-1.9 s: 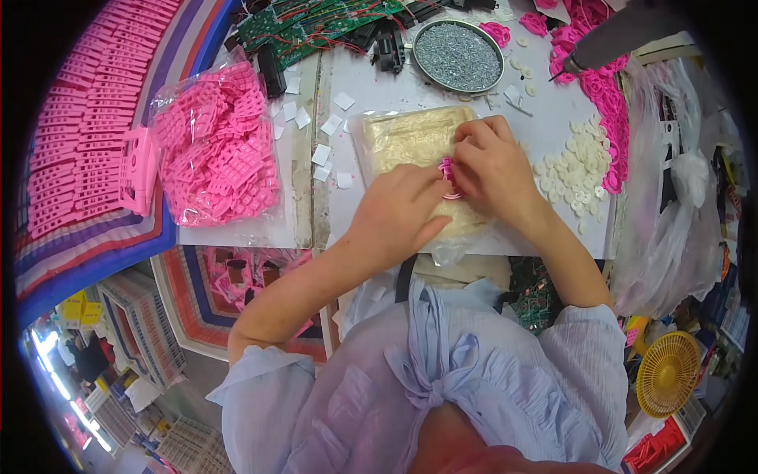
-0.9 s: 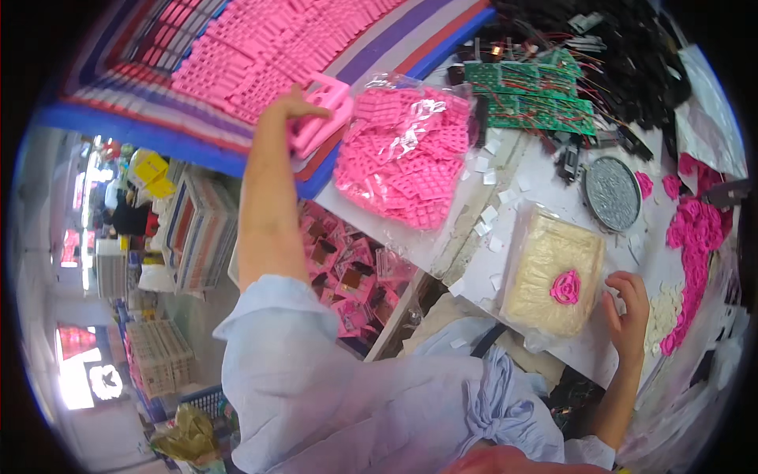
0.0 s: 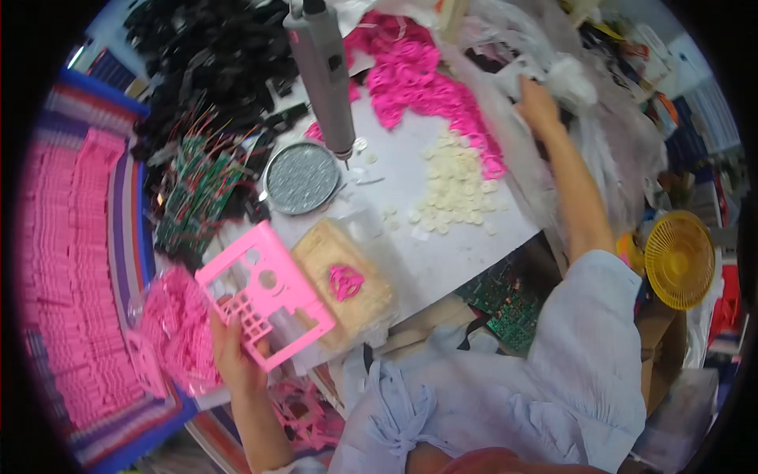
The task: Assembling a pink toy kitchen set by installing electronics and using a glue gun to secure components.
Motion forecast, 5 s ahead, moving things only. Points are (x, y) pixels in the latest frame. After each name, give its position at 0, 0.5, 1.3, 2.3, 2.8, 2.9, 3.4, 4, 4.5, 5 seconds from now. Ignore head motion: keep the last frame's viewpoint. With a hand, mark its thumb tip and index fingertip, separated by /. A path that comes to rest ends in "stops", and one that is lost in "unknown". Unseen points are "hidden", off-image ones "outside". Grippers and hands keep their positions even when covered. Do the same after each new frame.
pink plastic toy panel: (265, 296) (288, 290) (299, 258) (298, 286) (304, 290) (303, 290) (304, 294) (302, 308) (283, 304) (294, 285)
printed Hello Kitty faceplate card: (519, 77) (313, 280) (269, 317) (284, 324) (288, 328) (290, 329) (289, 333) (291, 330) (273, 328) (279, 315)
left hand: (231, 316)/(227, 293) (243, 337)/(263, 286) (295, 307)/(215, 298) (304, 322)/(230, 291) (309, 321)/(238, 292) (309, 322)/(238, 293) (310, 324)/(236, 299) (264, 311)/(232, 295) (220, 319)/(243, 307) (251, 323)/(275, 309)
right hand: (522, 99)/(521, 80) (386, 281)/(373, 242) (321, 294)/(304, 264) (318, 285)/(298, 279) (320, 304)/(299, 283) (321, 303)/(300, 283) (321, 315)/(301, 288) (319, 309)/(305, 290) (344, 339)/(317, 308) (347, 327)/(323, 296)

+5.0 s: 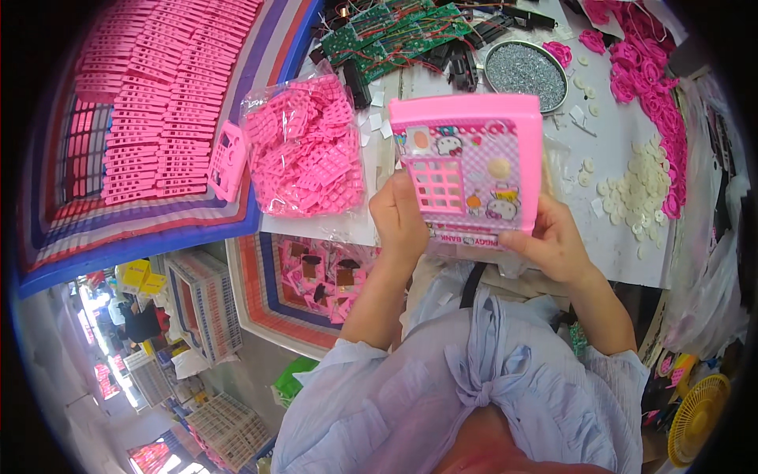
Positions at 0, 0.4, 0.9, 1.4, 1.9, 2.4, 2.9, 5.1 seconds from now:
pink plastic toy panel: (467, 164) (474, 126) (502, 189) stops
printed Hello Kitty faceplate card: (462, 181) (483, 153) hidden hidden hidden hidden hidden hidden
left hand: (401, 173)/(430, 174) (426, 129)/(425, 112) (456, 252)/(479, 231) (495, 229)/(507, 182) (499, 222)/(512, 178) (502, 179)/(509, 187) (507, 193)/(509, 181) (515, 209)/(515, 202)
right hand: (502, 239)/(493, 193) (522, 196)/(509, 158) (542, 198)/(528, 151) (538, 195)/(529, 150) (600, 109)/(600, 101) (518, 189)/(522, 180) (524, 168)/(531, 164) outside

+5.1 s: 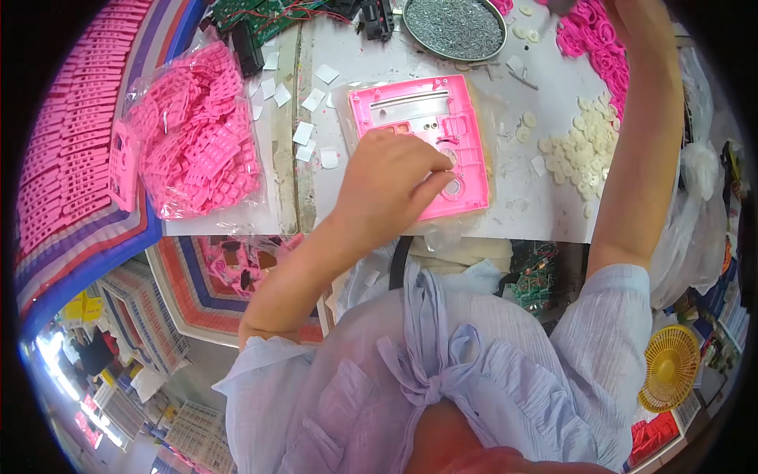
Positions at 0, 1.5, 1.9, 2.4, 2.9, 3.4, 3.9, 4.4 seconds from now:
gray electric screwdriver: (564, 5) (571, 107) (652, 86) hidden hidden hidden hidden hidden
pink keypad button grid: hidden hidden hidden (343, 145) (397, 168) (394, 150) stops
left hand: (443, 177)/(443, 170) (440, 188)/(448, 175) (227, 84)/(220, 76) (298, 134)/(320, 136) (317, 182)/(331, 175) (309, 182)/(318, 172) (230, 10)/(220, 14) outside

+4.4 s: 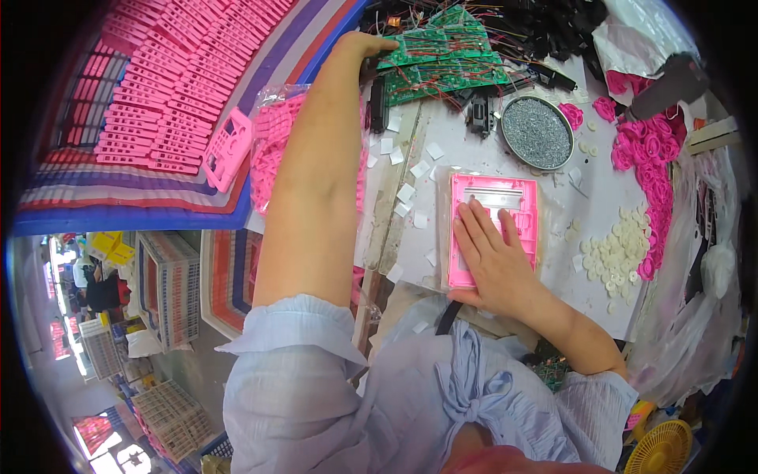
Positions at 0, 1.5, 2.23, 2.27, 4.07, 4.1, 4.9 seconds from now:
brown-backed circuit board with wires: (415, 47) (416, 213) (418, 222) (418, 221) (483, 241) (481, 234) (470, 225)
left hand: (398, 48)/(377, 50) (421, 227)/(428, 207) (416, 240)/(438, 213) (417, 242)/(438, 214) (458, 310)/(468, 272) (457, 314)/(467, 273) (460, 292)/(469, 250)
right hand: (453, 297)/(461, 223) (527, 190)/(512, 181) (475, 226)/(472, 216) (477, 231)/(475, 218) (489, 240)/(470, 211) (489, 233)/(469, 205) (488, 224)/(489, 185)

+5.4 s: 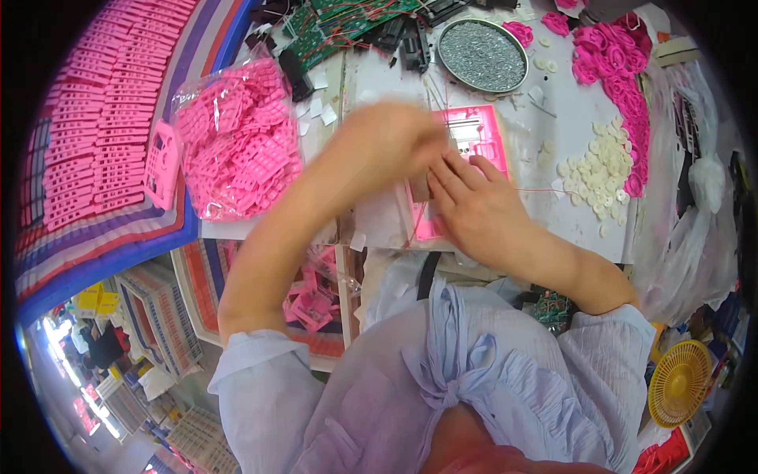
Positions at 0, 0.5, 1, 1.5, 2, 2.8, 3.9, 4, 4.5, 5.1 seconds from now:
gray electric screwdriver: hidden hidden hidden hidden (576, 113) (578, 133) (605, 176) (613, 177) (567, 173) (547, 189)
left hand: (436, 153)/(433, 141) (459, 46)/(461, 47) (451, 106)/(443, 101) (426, 205)/(425, 200) (429, 200)/(431, 197) (434, 201)/(429, 200) (450, 198)/(446, 193) (455, 196)/(451, 188) (462, 51)/(458, 54) (474, 43)/(465, 45)
right hand: (448, 210)/(438, 171) (442, 210)/(436, 173) (447, 214)/(436, 173) (576, 143)/(570, 104) (512, 137)/(490, 81) (492, 139)/(503, 114) (548, 199)/(537, 158) (555, 196)/(546, 155) (475, 189)/(487, 161) (435, 204)/(462, 183)

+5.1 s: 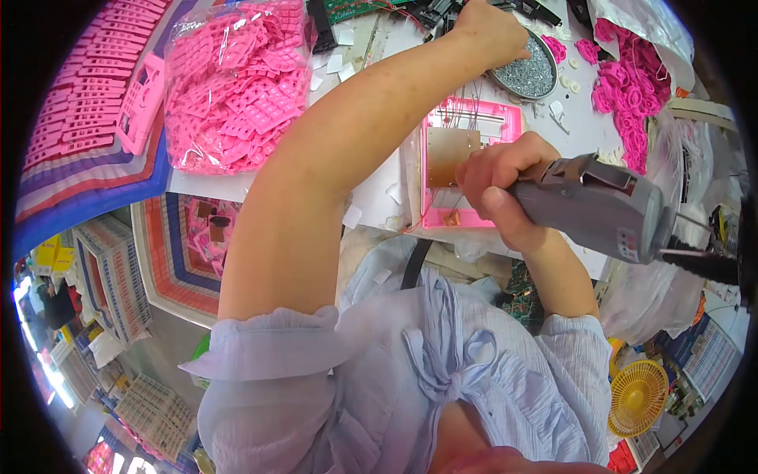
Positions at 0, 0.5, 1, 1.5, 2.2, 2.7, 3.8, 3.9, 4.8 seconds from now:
gray electric screwdriver: (580, 204) (651, 214) (623, 204) (577, 122) (614, 93) (600, 81) (600, 81) (600, 81) hidden
tiny brown wired switch board: (450, 218) (450, 218) (450, 218) hidden hidden (450, 178) (455, 174) (454, 175) (455, 181)
left hand: (508, 45)/(497, 43) (471, 143)/(445, 131) (451, 194)/(431, 181) (447, 222)/(437, 186) (441, 214)/(445, 207) (441, 194)/(437, 182) (436, 188)/(434, 182) (434, 186)/(435, 179) (443, 189)/(445, 182)
right hand: (473, 193)/(501, 178) (615, 230)/(614, 181) (556, 210)/(554, 168) (464, 118)/(479, 105) (505, 102)/(505, 43) (458, 179)/(447, 158) (459, 174)/(458, 164) (458, 173)/(458, 163) (461, 189)/(465, 174)

